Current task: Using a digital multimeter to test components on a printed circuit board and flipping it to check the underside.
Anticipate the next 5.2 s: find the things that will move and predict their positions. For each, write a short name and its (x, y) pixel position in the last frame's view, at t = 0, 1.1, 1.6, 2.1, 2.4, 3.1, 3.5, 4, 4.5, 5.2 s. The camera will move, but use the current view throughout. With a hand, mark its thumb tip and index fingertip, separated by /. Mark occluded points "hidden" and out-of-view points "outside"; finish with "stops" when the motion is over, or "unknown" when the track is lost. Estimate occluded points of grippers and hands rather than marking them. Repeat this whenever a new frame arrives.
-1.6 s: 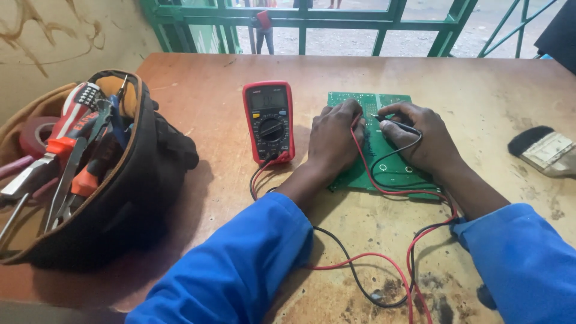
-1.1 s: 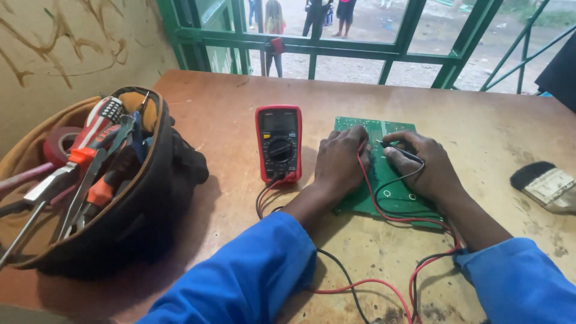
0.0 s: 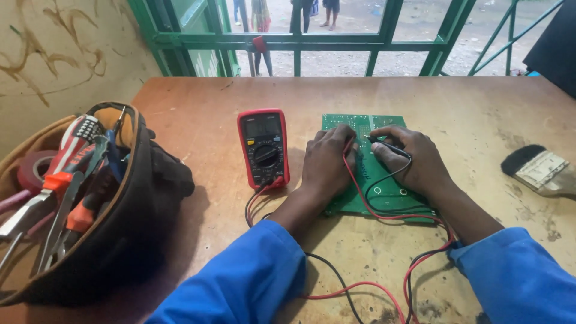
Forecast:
black multimeter probe: (389, 147) (413, 135) (413, 134) (404, 134) (405, 135) (403, 141) (398, 142) stops
right hand: (375, 148)/(369, 135) (400, 131)/(389, 123) (397, 134)/(396, 129) (392, 134)/(387, 128) (394, 135)/(389, 127) (384, 142)/(384, 135) (383, 144)/(380, 136) (382, 145)/(381, 138) (382, 146)/(377, 136) (379, 148)/(377, 135)

